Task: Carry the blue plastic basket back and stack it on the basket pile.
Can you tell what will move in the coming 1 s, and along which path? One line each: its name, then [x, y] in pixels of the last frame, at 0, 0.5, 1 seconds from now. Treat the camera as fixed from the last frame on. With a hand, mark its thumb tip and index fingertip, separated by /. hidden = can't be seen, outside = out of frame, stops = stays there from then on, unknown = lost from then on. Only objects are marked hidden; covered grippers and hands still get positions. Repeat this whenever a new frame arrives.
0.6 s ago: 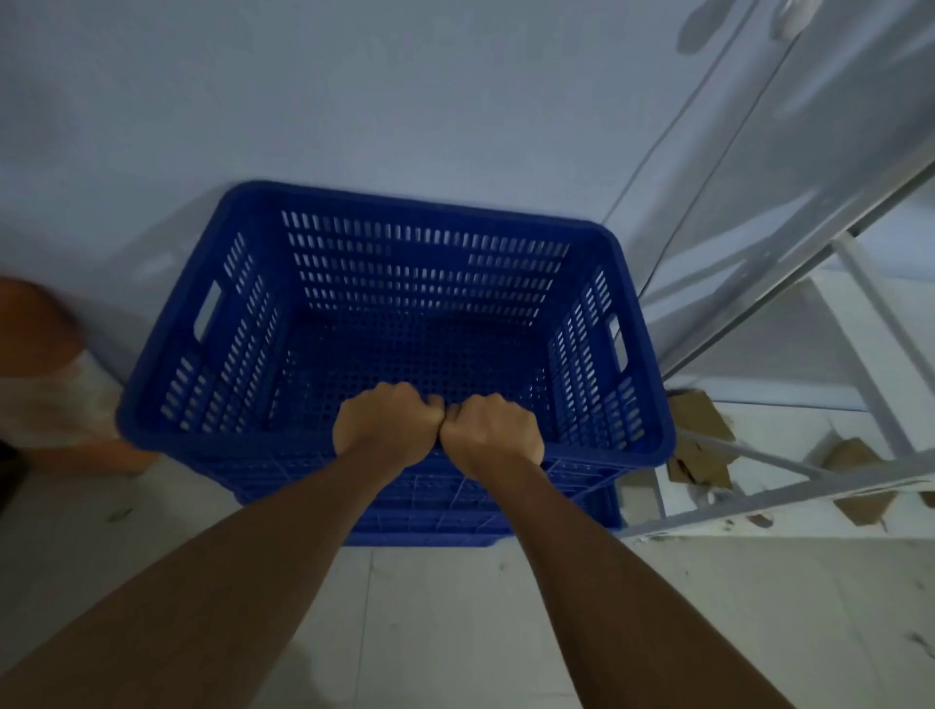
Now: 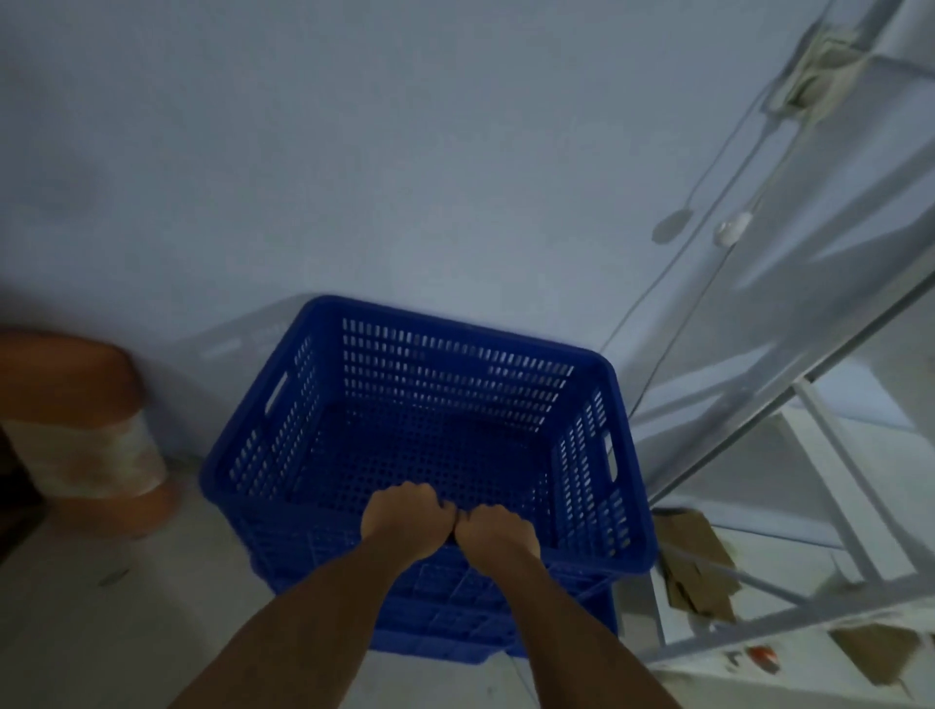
left hand: [438, 494]/[424, 528] [441, 479]/[424, 507] [438, 508]/[418, 535]
right hand: [480, 520]/[480, 546] [470, 490]/[480, 532] [465, 513]/[480, 529]

